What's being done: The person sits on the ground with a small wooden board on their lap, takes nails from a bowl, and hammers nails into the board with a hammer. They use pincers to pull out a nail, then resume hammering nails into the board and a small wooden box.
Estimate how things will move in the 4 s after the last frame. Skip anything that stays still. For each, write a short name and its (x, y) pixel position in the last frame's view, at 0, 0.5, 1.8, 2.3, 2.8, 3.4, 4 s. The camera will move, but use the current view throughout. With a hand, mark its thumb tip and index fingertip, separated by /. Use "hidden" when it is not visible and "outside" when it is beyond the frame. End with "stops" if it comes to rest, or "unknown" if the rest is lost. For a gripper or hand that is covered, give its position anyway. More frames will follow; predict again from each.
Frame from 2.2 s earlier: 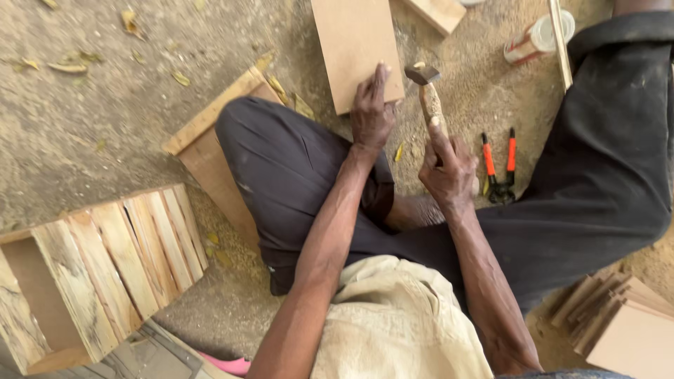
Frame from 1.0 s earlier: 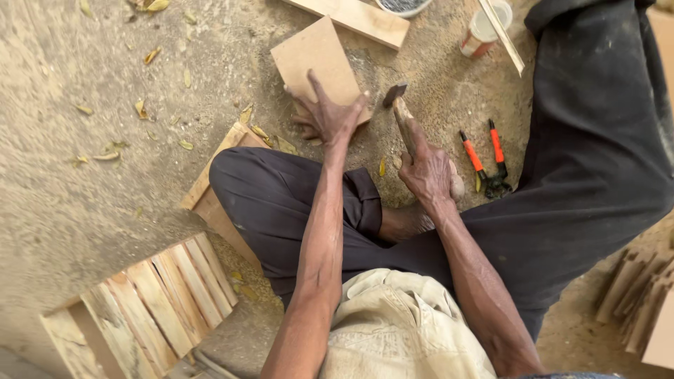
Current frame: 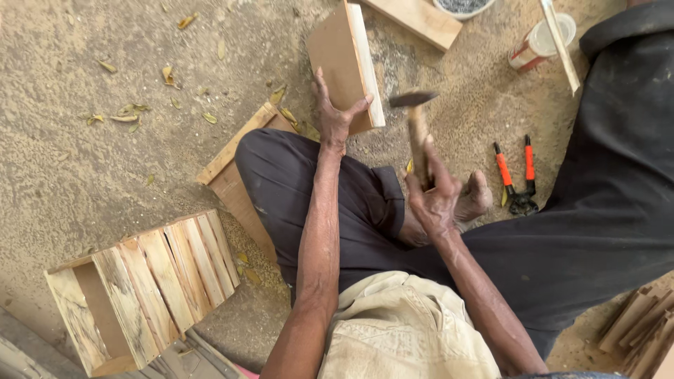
hammer with wooden handle: (419, 137) (445, 128) (453, 136) (452, 131) (451, 131) (450, 137) (446, 139)
small rectangular wooden board: (345, 68) (350, 76) (358, 95) stops
left hand: (373, 98)/(315, 65) (372, 96)/(313, 50) (454, 3)/outside outside outside/(461, 2) (359, 81)/(359, 74) (358, 86)/(358, 80)
right hand: (413, 174)/(424, 144) (423, 175)/(443, 142) (432, 156)/(471, 115) (434, 150)/(472, 107) (431, 153)/(470, 113) (418, 155)/(440, 114) (378, 111)/(404, 75)

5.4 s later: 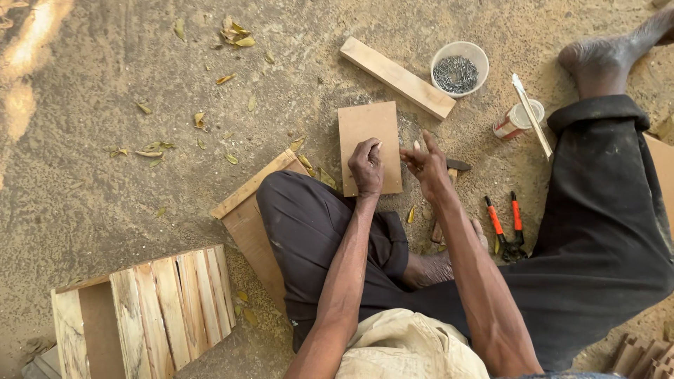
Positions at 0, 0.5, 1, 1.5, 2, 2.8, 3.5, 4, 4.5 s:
hammer with wooden handle: (449, 187) (449, 187) (449, 187) (449, 187) (449, 184) (426, 129) (415, 121) (415, 112) (411, 114)
small metal nail: (379, 146) (380, 124) (385, 103) (388, 107) (389, 108) (389, 107) (389, 108) hidden hidden
left hand: (377, 142)/(376, 140) (380, 117)/(383, 114) (385, 103)/(383, 95) (388, 107)/(386, 99) (388, 107)/(384, 95) (387, 108)/(382, 93) (387, 104)/(381, 90) (397, 118)/(378, 97) (395, 130)/(376, 100)
right hand: (415, 151)/(428, 131) (407, 122)/(420, 105) (410, 94)/(416, 85) (425, 101)/(431, 89) (438, 200)/(451, 160) (425, 145)/(431, 120) (416, 143)/(416, 116) (417, 138)/(419, 109) (416, 139)/(415, 113)

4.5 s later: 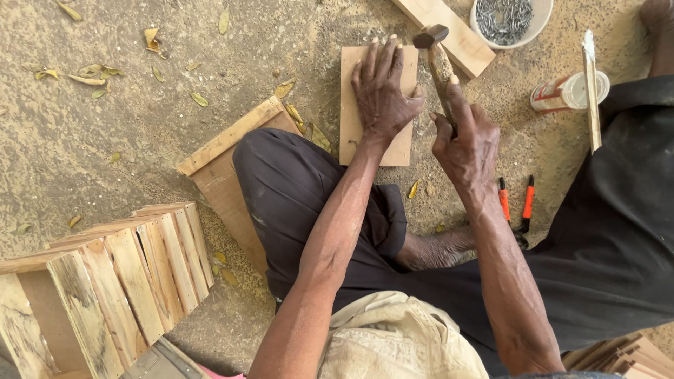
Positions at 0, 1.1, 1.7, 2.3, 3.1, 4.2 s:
hammer with wooden handle: (442, 76) (438, 92) (445, 91) (443, 88) (440, 95) (465, 180)
left hand: (414, 89)/(396, 46) (416, 87)/(402, 43) (416, 92)/(401, 43) (416, 89)/(400, 42) (417, 92)/(398, 36) (523, 43)/(559, 13)
right hand: (444, 115)/(453, 83) (440, 123)/(438, 94) (446, 123)/(448, 91) (445, 122)/(441, 89) (443, 129)/(440, 92) (465, 198)/(477, 181)

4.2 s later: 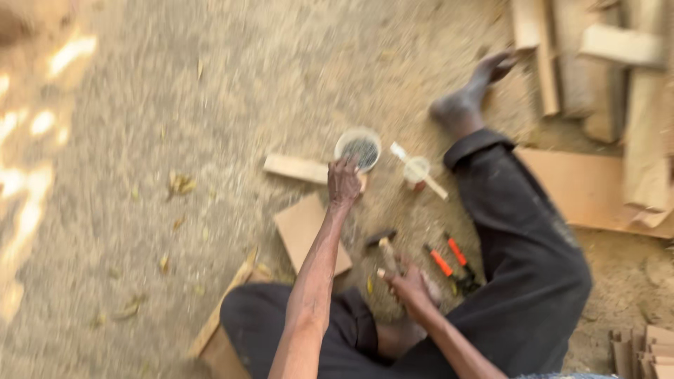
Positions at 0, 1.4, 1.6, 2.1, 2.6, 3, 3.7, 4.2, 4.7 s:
hammer with wooden handle: (389, 259) (390, 259) (389, 259) (389, 258) (392, 267) (392, 267) (392, 267) (388, 260) (369, 241)
left hand: (353, 169)/(358, 150) (354, 159)/(359, 161) (354, 160)/(357, 160) (324, 190)/(327, 184) (312, 228)/(312, 227) (308, 231)/(307, 228) (314, 229)/(311, 227) stops
right hand: (382, 271)/(393, 255) (383, 277)/(398, 257) (385, 277)/(399, 256) (381, 276)/(399, 256) (353, 255)/(359, 230) (337, 235)/(339, 208) (337, 230)/(342, 207) (373, 280)/(380, 243) (353, 271)/(363, 238)

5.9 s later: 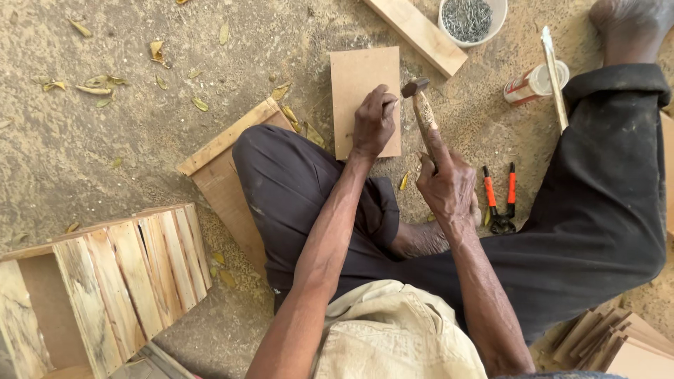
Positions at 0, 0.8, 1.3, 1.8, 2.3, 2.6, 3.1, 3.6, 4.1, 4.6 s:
hammer with wooden handle: (428, 124) (424, 122) (416, 129) (429, 123) (429, 128) (429, 126) (421, 131) (434, 127) (429, 126) (436, 135)
left hand: (393, 103)/(389, 87) (400, 124)/(382, 88) (401, 122)/(384, 86) (400, 126)/(384, 89) (401, 125)/(385, 89) (402, 123)/(386, 87) (402, 124)/(382, 84) (402, 124)/(382, 82) (400, 129)/(382, 87) (404, 133)/(384, 86)
right hand: (427, 154)/(431, 124) (423, 152)/(428, 125) (422, 157)/(424, 130) (427, 151)/(434, 129) (431, 154)/(435, 127) (429, 153)/(432, 130) (427, 153)/(426, 132) (431, 150)/(432, 130) (430, 153)/(433, 133) (433, 169)/(442, 139)

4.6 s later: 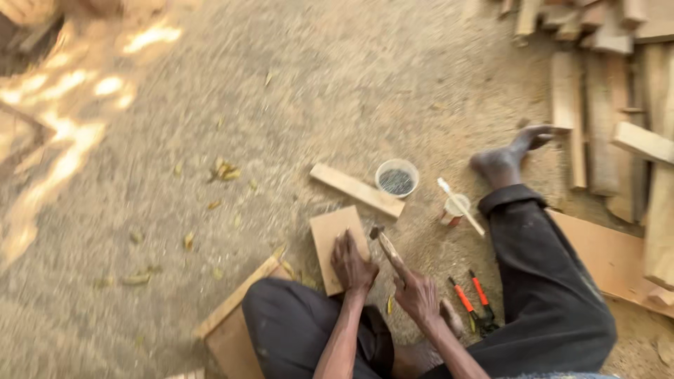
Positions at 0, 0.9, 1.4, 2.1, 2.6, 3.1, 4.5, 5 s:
hammer with wooden handle: (393, 256) (411, 280) (411, 280) (411, 280) (411, 280) (411, 280) (414, 273) (414, 274)
left hand: (371, 260)/(347, 231) (332, 236)/(312, 224) (318, 249)/(294, 246) (325, 248)/(300, 236) (326, 250)/(308, 250) (325, 246)/(304, 230) (403, 176)/(408, 172) (403, 176)/(406, 172)
right hand: (398, 281)/(395, 257) (372, 278)/(393, 261) (370, 254)/(395, 232) (383, 255)/(394, 229) (384, 257)/(394, 229) (396, 248)/(407, 226) (413, 278)/(418, 262) (415, 277)/(417, 260)

